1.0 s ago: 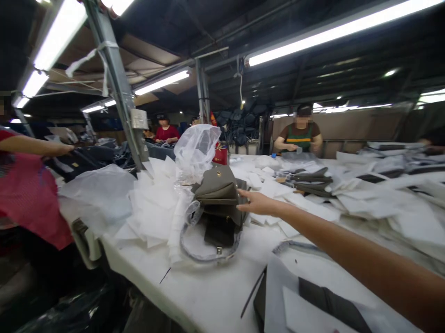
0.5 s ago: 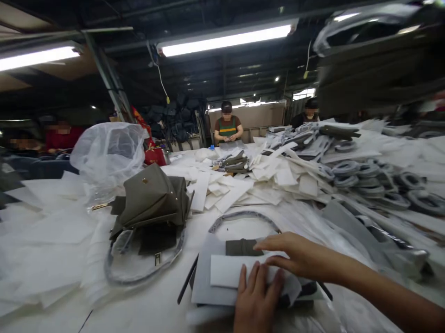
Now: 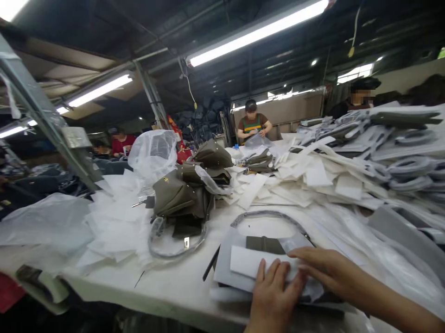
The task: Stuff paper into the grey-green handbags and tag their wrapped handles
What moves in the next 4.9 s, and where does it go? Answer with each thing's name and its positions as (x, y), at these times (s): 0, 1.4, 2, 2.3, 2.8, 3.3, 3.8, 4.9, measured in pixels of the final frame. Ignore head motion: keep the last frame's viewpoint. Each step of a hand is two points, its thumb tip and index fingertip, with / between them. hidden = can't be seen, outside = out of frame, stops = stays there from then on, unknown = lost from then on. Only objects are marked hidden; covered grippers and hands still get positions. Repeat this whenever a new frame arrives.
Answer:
grey-green handbag wrapped in white paper: (263, 266) (265, 269) (264, 260) (265, 254) (265, 231) (263, 227) (264, 227) (265, 256)
clear plastic strip: (306, 282) (312, 277) (331, 318) (320, 314) (319, 303) (321, 300) (313, 302) (306, 269)
left hand: (298, 289)/(304, 272) (294, 294)/(306, 279) (278, 283)/(300, 265) (278, 275)/(297, 252) (278, 247)/(282, 227) (278, 241)/(277, 219) (278, 243)/(278, 223) (294, 282)/(302, 265)
right hand: (299, 267)/(286, 257) (287, 248)/(289, 254) outside/(349, 319) (325, 317)/(330, 313) outside/(331, 319) (348, 311)/(338, 282) (329, 329)/(323, 323) (317, 284)/(300, 271)

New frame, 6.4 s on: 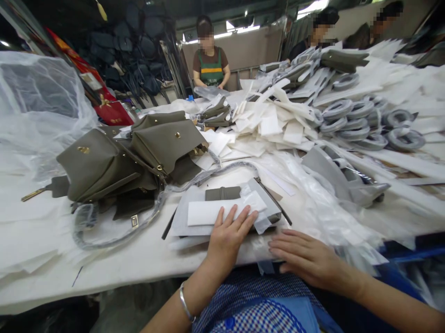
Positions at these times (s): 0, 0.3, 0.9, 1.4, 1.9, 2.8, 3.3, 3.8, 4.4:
clear plastic strip: (261, 236) (261, 233) (274, 252) (261, 229) (266, 243) (274, 255) (270, 258) (259, 230) (255, 214)
right hand: (286, 263)/(270, 250) (268, 256)/(248, 252) (296, 300)/(278, 272) (269, 232)/(262, 232) (276, 248)/(266, 246) (289, 269)/(272, 255) (280, 271)/(266, 267) (278, 243)/(260, 246) (250, 208)/(254, 207)

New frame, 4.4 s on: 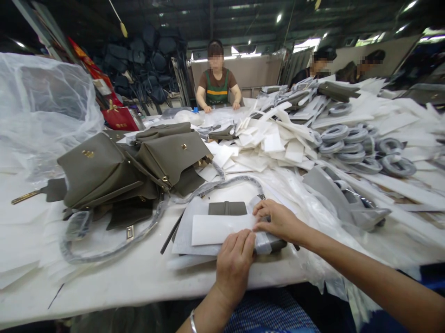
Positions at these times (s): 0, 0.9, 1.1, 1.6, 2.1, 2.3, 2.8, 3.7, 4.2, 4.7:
left hand: (253, 246)/(255, 235) (242, 248)/(256, 230) (242, 248)/(256, 230) (243, 247)/(256, 230) (243, 247)/(255, 230) (243, 246)/(255, 230) (254, 246)/(256, 236) stops
right hand: (254, 226)/(258, 226) (357, 186)/(360, 195) (357, 184)/(358, 194) (409, 224)/(405, 231) (385, 245)/(374, 241) (326, 245)/(317, 246) (258, 226)/(258, 227) (243, 196)/(245, 196) (252, 208)/(251, 206) (250, 199)/(251, 201)

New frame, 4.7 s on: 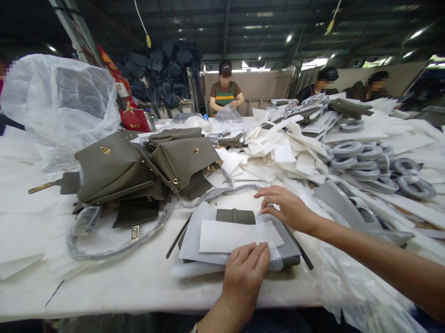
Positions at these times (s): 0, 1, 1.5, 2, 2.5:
grey-green handbag wrapped in white paper: (235, 237) (237, 237) (237, 237) (236, 234) (243, 232)
clear plastic strip: (268, 239) (270, 245) (275, 249) (272, 242) (276, 234)
left hand: (268, 261)/(270, 251) (265, 260)/(270, 250) (263, 261)/(270, 251) (228, 261)/(243, 240) (217, 257)/(230, 242)
right hand: (261, 209)/(262, 211) (256, 225)/(247, 207) (273, 239)/(261, 229) (285, 259)/(268, 237) (270, 283)/(266, 276)

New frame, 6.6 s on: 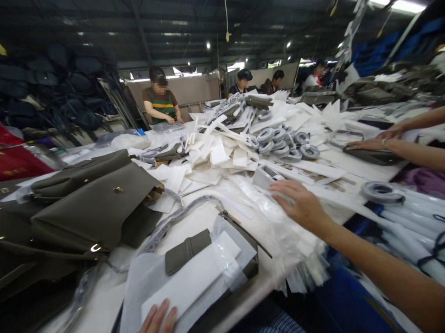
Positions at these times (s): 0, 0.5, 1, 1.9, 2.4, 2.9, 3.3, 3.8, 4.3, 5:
grey-green handbag wrapped in white paper: hidden hidden (190, 266) (187, 254) (185, 250) (181, 244) (182, 236) (193, 242) (219, 285) (215, 282)
clear plastic strip: hidden hidden (225, 242) (218, 229) (212, 223) (204, 218) (199, 210) (215, 216) (253, 268) (248, 265)
clear plastic strip: hidden hidden hidden (262, 224) (242, 326) outside outside outside (181, 225) (176, 225)
right hand: (274, 197)/(269, 192) (328, 199)/(325, 185) (353, 179)/(355, 168) (273, 215)/(267, 214) (244, 307)/(235, 301) (214, 324)/(199, 273) (175, 299)/(162, 285) outside (187, 219)/(180, 206) (188, 220)/(188, 223)

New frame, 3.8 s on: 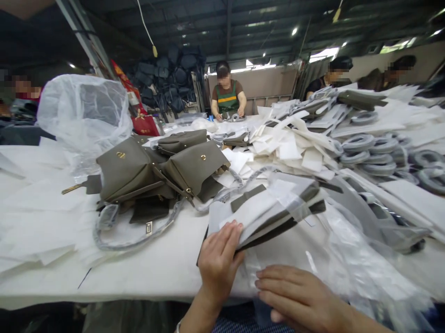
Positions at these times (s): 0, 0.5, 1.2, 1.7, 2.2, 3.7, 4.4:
grey-green handbag wrapped in white paper: (263, 213) (281, 255) (278, 251) (278, 252) (271, 255) (276, 246) (278, 247)
clear plastic strip: (291, 200) (324, 260) (319, 254) (323, 256) hidden (317, 252) (319, 252)
clear plastic strip: (252, 273) (239, 200) (239, 197) (235, 197) (243, 231) (246, 249) (247, 259)
left hand: (241, 245)/(240, 227) (253, 281)/(264, 270) (252, 279)/(263, 266) (254, 277)/(264, 264) (254, 277)/(263, 263) (250, 289)/(255, 259) (246, 279)/(255, 260)
right hand: (278, 314)/(257, 293) (246, 197)/(242, 184) (250, 198)/(248, 200) (233, 178)/(233, 183) (247, 226)/(242, 230) (266, 276)/(256, 268) (264, 320)/(250, 313)

